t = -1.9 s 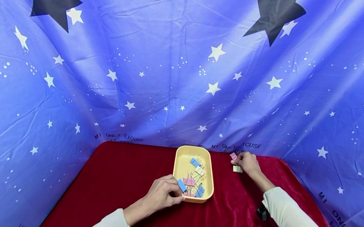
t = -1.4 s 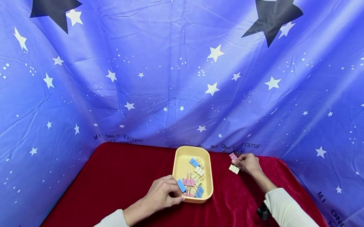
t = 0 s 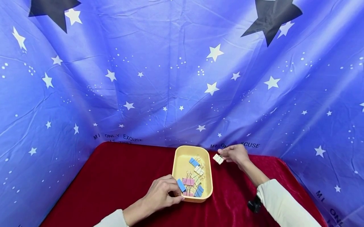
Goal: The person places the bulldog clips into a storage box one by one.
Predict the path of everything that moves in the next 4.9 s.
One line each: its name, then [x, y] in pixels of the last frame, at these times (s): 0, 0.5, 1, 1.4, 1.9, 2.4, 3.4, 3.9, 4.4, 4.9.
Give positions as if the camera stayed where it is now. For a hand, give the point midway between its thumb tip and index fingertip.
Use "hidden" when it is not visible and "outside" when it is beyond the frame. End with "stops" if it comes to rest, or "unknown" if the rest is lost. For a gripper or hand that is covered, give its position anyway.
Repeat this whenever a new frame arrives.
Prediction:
pale yellow bulldog clip: [218, 159] [212, 157] [202, 157] [194, 161] [191, 164] [190, 168] [185, 170] stops
right hand: [225, 152] [218, 150] [208, 150] [199, 154] [194, 159] [193, 162] [209, 156] [219, 153] [232, 153] [241, 150]

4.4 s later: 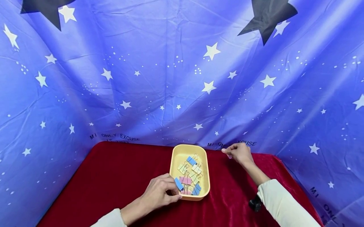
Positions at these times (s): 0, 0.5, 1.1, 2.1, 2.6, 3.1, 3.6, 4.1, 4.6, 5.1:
pink bulldog clip: [230, 155] [230, 155] [229, 154] [229, 155] [223, 153] [217, 151] [207, 149] [197, 152] [193, 156] [191, 158]
right hand: [229, 152] [238, 148] [237, 150] [235, 151] [229, 148] [223, 145] [213, 143] [202, 147] [197, 150] [195, 152]

